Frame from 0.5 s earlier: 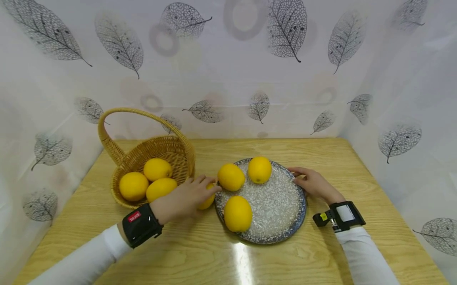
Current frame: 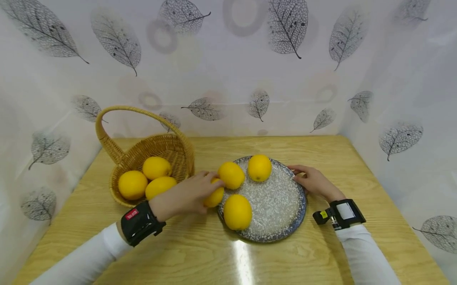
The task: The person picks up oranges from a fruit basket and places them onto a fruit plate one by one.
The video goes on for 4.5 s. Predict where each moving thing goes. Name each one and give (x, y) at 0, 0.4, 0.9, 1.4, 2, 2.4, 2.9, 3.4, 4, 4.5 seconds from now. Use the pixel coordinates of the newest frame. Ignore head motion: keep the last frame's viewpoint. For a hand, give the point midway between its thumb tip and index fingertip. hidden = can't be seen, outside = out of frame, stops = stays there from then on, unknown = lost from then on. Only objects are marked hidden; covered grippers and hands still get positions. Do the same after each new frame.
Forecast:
orange: (212, 192) (222, 194) (226, 195) (228, 197) (223, 194) stops
orange: (156, 169) (156, 169) (156, 169) (156, 169) (156, 169) (157, 169) (159, 169) (159, 164) (168, 174) (209, 185)
left hand: (216, 198) (225, 199) (232, 200) (232, 200) (189, 185) (170, 161) (168, 163) (168, 160) (179, 172) (220, 188)

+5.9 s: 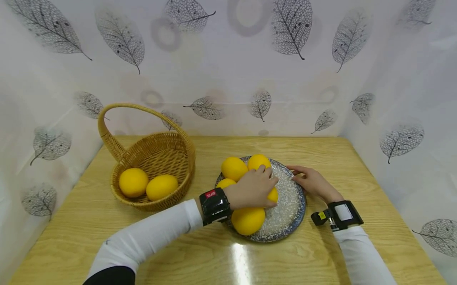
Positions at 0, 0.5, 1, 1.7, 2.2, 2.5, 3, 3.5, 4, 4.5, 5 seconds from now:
left hand: (275, 194) (275, 194) (275, 193) (274, 192) (271, 188) (259, 187) (206, 188) (165, 182) stops

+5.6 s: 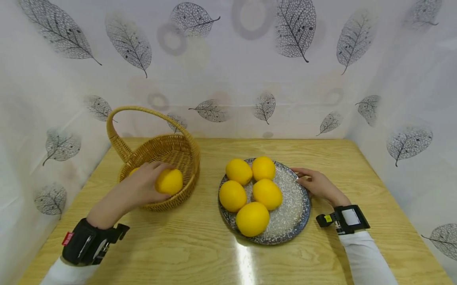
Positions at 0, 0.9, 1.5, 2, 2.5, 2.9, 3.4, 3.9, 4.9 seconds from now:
orange: (167, 181) (276, 177) (295, 182) (292, 184) stops
left hand: (171, 183) (279, 179) (299, 182) (297, 182) (296, 181) (295, 180) (277, 189) (205, 187) (154, 184)

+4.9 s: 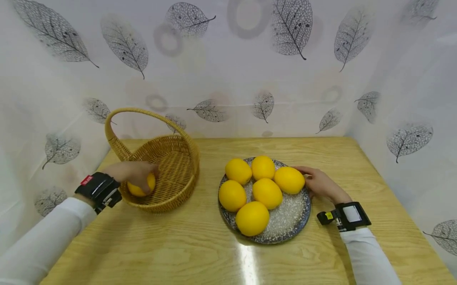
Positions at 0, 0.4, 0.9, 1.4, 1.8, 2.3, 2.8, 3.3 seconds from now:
orange: (141, 183) (147, 180) (152, 172) (188, 186) (258, 199) (295, 221) (289, 220) (289, 220)
left hand: (153, 185) (157, 182) (161, 176) (196, 190) (264, 207) (301, 231) (295, 231) (296, 229)

